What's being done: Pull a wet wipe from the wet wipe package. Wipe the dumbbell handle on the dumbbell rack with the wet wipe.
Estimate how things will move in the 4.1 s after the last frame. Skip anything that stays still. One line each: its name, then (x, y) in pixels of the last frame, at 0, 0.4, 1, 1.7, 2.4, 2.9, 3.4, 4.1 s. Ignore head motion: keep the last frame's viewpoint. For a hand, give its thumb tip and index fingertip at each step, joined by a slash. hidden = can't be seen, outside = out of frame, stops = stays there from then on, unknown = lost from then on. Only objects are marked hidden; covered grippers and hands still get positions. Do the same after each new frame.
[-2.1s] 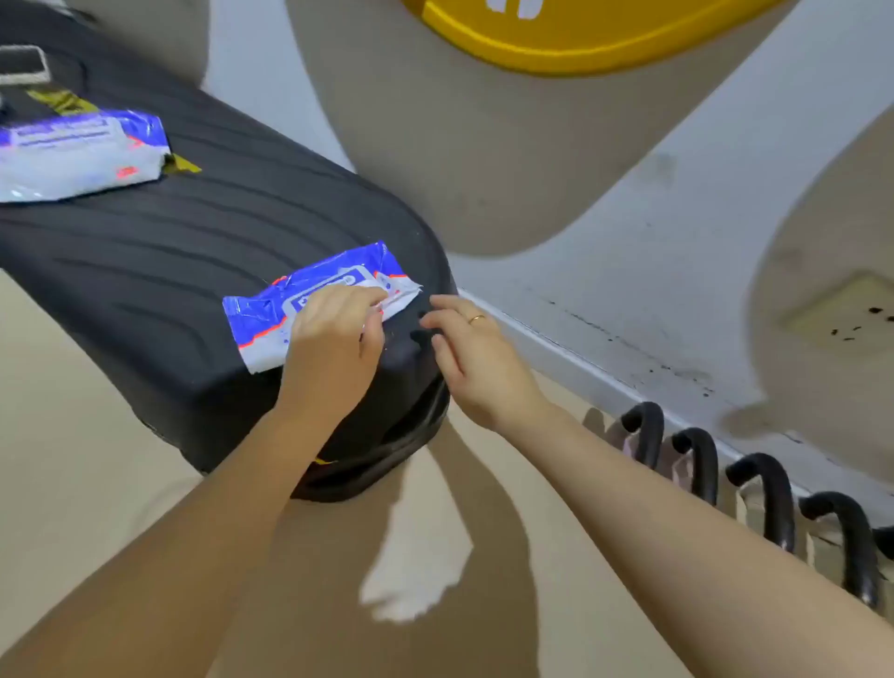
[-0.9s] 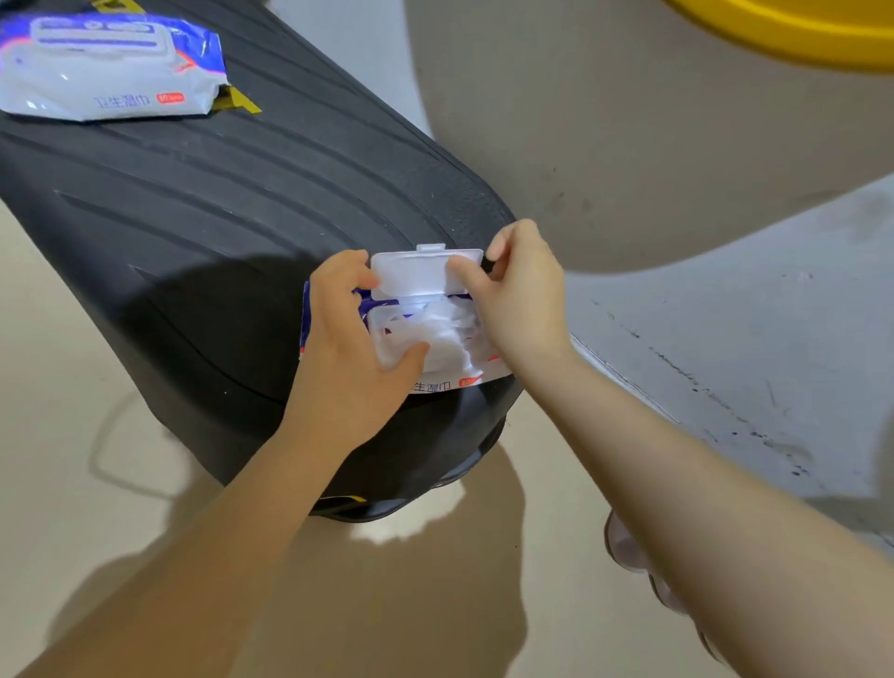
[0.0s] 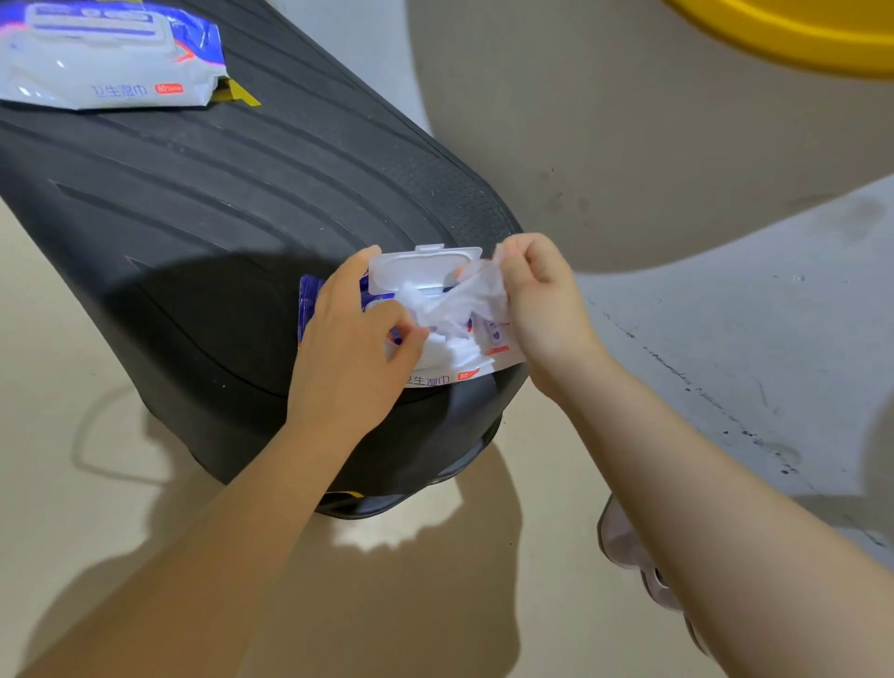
blue and white wet wipe package: (412, 324) (406, 321) (442, 332) (507, 333) stops
white wet wipe: (464, 301) (450, 308) (565, 456) (787, 634) (749, 529) (709, 497) (716, 501) (716, 487)
left hand: (420, 329)/(405, 338) (434, 333)/(410, 326) (530, 408)/(500, 356) (723, 614)/(729, 610) (721, 565)/(713, 544) (725, 568)/(715, 532) (721, 570)/(706, 550) (721, 567)/(708, 542)
right hand: (504, 248)/(495, 263) (478, 270)/(485, 277) (565, 424)/(572, 429) (780, 616)/(752, 609) (756, 521)/(751, 537) (729, 497)/(700, 483) (708, 501)/(704, 500) (715, 488)/(700, 485)

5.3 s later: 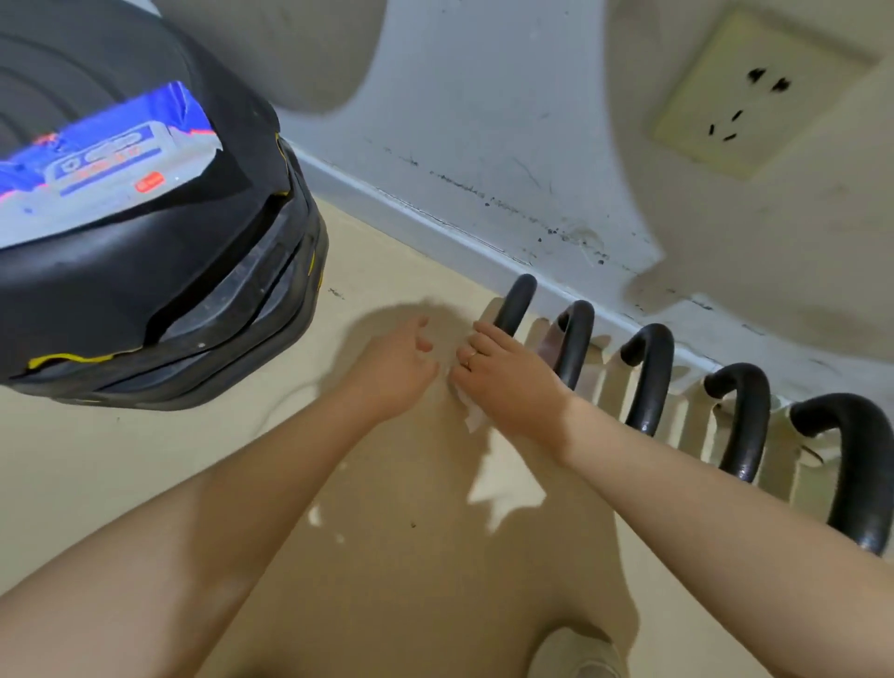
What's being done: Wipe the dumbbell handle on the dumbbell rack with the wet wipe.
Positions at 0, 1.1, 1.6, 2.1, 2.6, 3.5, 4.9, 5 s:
white wet wipe: (469, 405) (470, 342) (508, 284) (511, 267) (524, 264) (478, 352) (538, 339) (557, 378)
left hand: (433, 355)/(428, 310) (448, 330)/(461, 301) (502, 363)/(496, 337) (499, 365)/(499, 346) (502, 359)/(496, 354) (426, 356)/(443, 349) (574, 384)/(547, 402) (574, 391)/(543, 404)
right hand: (499, 378)/(488, 387) (478, 328)/(499, 291) (501, 295)/(539, 267) (510, 260)/(499, 283) (527, 269)/(520, 274) (439, 361)/(469, 361) (569, 354)/(559, 357) (566, 367)/(565, 368)

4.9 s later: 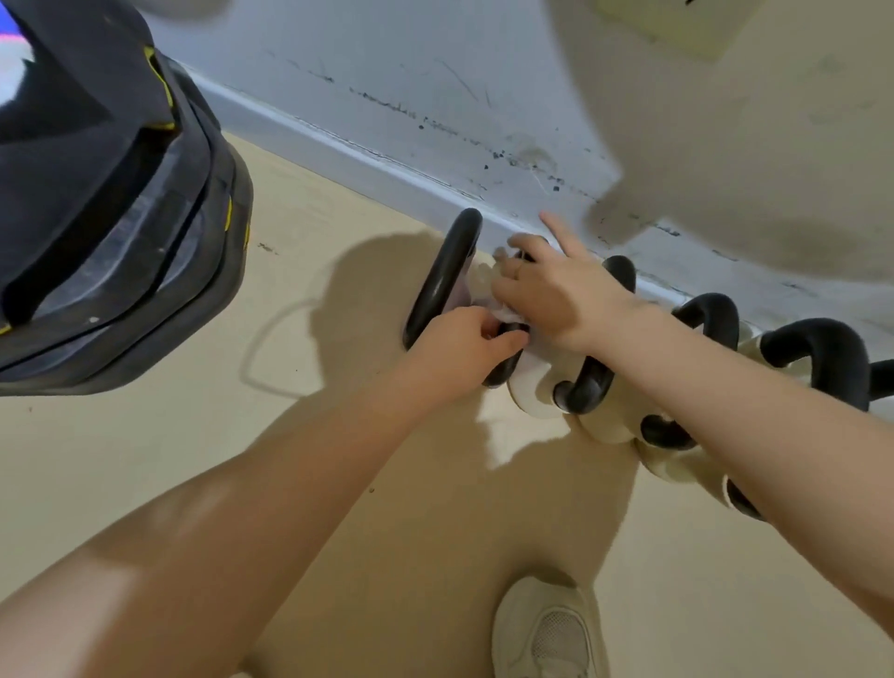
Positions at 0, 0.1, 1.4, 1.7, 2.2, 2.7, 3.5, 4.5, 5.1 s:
white wet wipe: (487, 284) (512, 326) (513, 297) (483, 302) (474, 369) (473, 339) (503, 305) (498, 260) (498, 330)
left hand: (525, 331)/(494, 354) (526, 339)/(491, 357) (517, 344)/(493, 358) (517, 352)/(497, 368) (441, 295)/(467, 266) (419, 314)/(441, 315) (503, 366)/(496, 352) (514, 357)/(486, 364) unknown
right hand: (522, 298)/(513, 302) (521, 313)/(519, 314) (531, 276)/(513, 271) (515, 345)/(514, 346) (512, 384)/(518, 378) (463, 397)/(504, 353) (516, 288)/(500, 318) (505, 246)/(501, 267) (489, 320)/(511, 305)

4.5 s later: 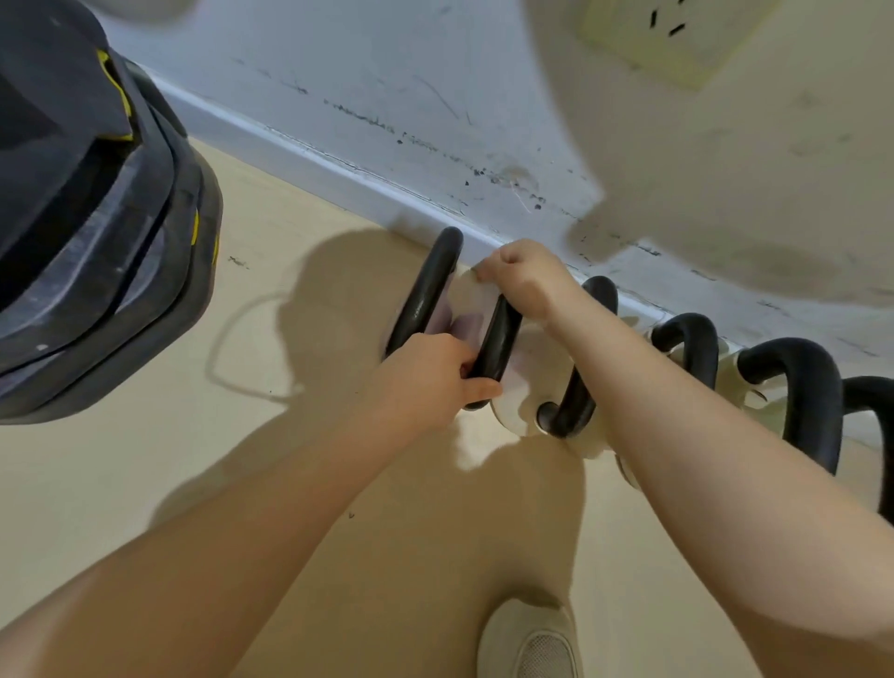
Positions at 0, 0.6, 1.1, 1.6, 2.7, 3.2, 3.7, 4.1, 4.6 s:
white wet wipe: (479, 280) (480, 352) (610, 420) (588, 393) (559, 292) (579, 313) (573, 313) (589, 281) (576, 346)
right hand: (487, 266)/(482, 287) (471, 343)/(493, 327) (687, 392)/(654, 399) (643, 344)/(634, 353) (572, 273)/(562, 293) (583, 283)/(613, 314) (568, 284)/(600, 312) (579, 292)/(598, 277) (561, 355)/(564, 356)

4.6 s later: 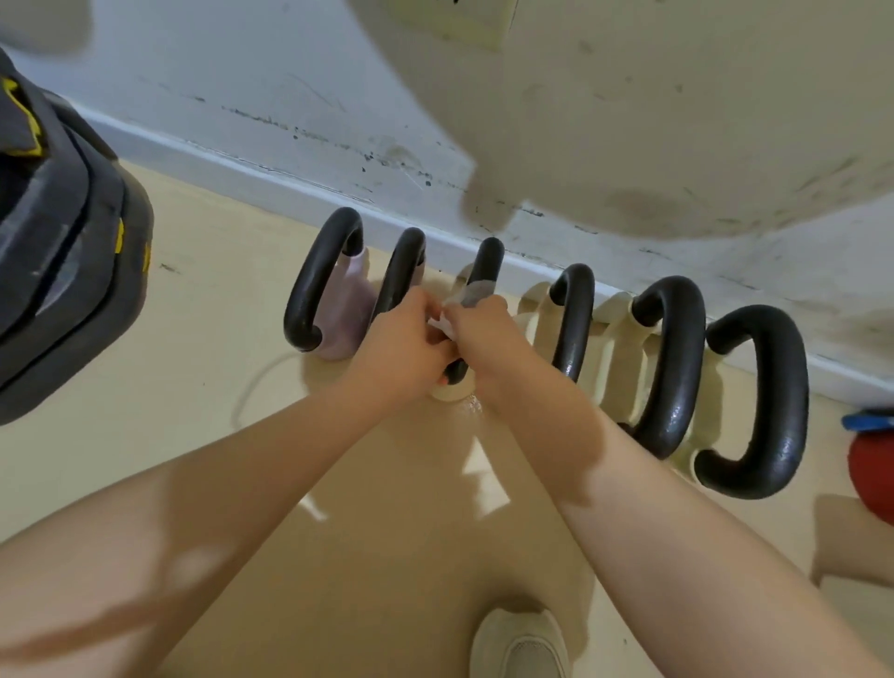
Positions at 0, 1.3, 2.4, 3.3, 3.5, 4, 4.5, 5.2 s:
white wet wipe: (464, 302) (447, 301) (522, 302) (563, 315) (556, 308) (550, 291) (540, 289) (554, 299)
left hand: (461, 332)/(447, 315) (407, 279)/(432, 259) (483, 355)/(470, 335) (593, 375)/(580, 370) (584, 375)/(569, 370) (587, 376)/(565, 379) (586, 382)/(556, 380) (572, 380)/(553, 364)
right hand: (448, 310)/(457, 314) (441, 345)/(438, 323) (565, 290)/(529, 303) (585, 294)/(567, 306) (568, 294)/(551, 314) (557, 277)/(547, 277) (559, 281)/(542, 296) (543, 333)/(552, 358)

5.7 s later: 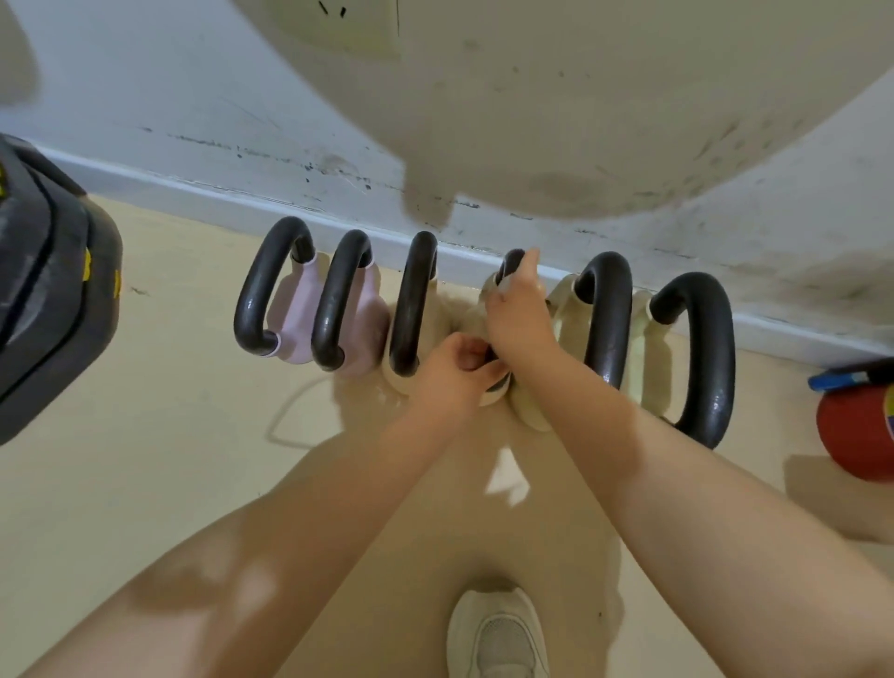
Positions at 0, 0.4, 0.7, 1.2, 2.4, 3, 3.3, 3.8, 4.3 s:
white wet wipe: (496, 287) (494, 335) (493, 347) (492, 348) (599, 338) (685, 341) (609, 324) (603, 284) (714, 280)
left hand: (505, 359)/(493, 351) (479, 386)/(507, 369) (453, 379)/(471, 362) (439, 360)/(457, 345) (516, 365)/(497, 317) (618, 357)/(587, 333) (624, 351)/(607, 356) (623, 354)/(611, 337) (624, 356)/(597, 330)
right hand: (496, 294)/(521, 252) (475, 339)/(491, 329) (492, 341)/(515, 323) (474, 340)/(518, 313) (633, 296)/(567, 313) (728, 302)/(702, 322) (666, 275)/(607, 289) (613, 289)/(618, 299) (699, 286)/(706, 294)

